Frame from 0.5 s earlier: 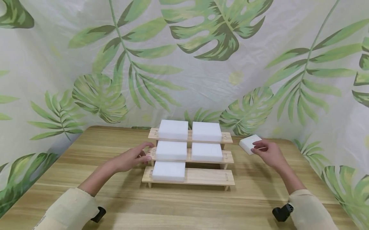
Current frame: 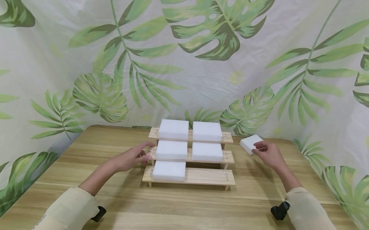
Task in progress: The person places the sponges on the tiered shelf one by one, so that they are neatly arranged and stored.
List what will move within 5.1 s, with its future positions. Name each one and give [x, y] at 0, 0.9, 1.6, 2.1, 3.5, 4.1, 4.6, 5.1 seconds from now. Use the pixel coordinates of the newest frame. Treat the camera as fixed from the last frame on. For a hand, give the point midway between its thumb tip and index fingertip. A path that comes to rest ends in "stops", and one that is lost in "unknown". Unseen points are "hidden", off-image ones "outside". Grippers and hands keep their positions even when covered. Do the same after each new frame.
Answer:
white rectangular sponge: [251, 144] [251, 146] [250, 151] [249, 152] [254, 147] [254, 146] [253, 146] [246, 148]
right hand: [245, 148] [242, 150] [248, 156] [248, 156] [254, 150] [255, 149] [255, 148] [249, 151]

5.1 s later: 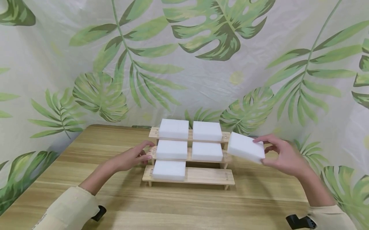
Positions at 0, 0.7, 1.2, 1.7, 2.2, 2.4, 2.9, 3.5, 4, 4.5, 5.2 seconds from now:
white rectangular sponge: [246, 148] [234, 157] [225, 165] [215, 172] [208, 178] [208, 178] [206, 178] [207, 176] [207, 173] stops
right hand: [249, 151] [237, 159] [229, 165] [220, 174] [213, 179] [212, 179] [209, 179] [210, 178] [209, 174] stops

